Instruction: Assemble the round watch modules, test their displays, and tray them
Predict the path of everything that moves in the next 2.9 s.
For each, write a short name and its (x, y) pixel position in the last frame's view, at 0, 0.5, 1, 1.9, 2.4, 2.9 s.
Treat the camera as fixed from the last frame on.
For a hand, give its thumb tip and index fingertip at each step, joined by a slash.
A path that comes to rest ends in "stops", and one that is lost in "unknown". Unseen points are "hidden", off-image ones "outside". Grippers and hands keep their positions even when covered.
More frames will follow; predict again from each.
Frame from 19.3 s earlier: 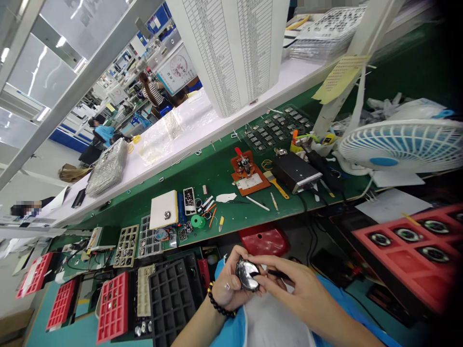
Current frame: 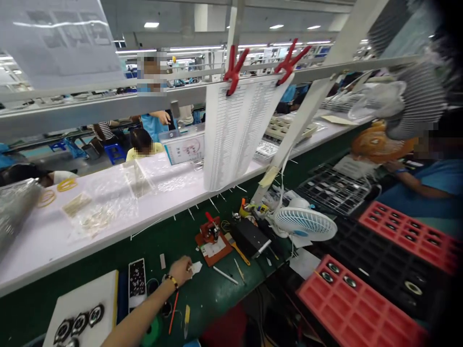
black tweezers: hidden hidden hidden outside outside (229, 337)
round black watch module: hidden hidden (210, 317) outside outside (82, 340)
left hand: (194, 267)/(191, 265) (187, 212)/(183, 210) (215, 328)/(211, 297) outside/(135, 344) outside/(121, 339) (89, 341)/(85, 328)

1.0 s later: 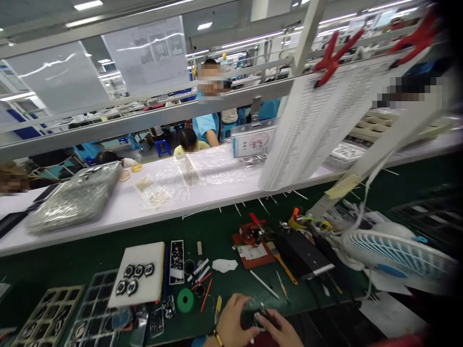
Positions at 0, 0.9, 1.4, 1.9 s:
black tweezers: hidden (221, 331) (231, 342) (268, 346)
round black watch module: (250, 317) (172, 316) (164, 313) (141, 285)
left hand: (254, 329)/(252, 298) (179, 321)/(178, 306) (172, 313)/(167, 297) (146, 288)/(143, 278)

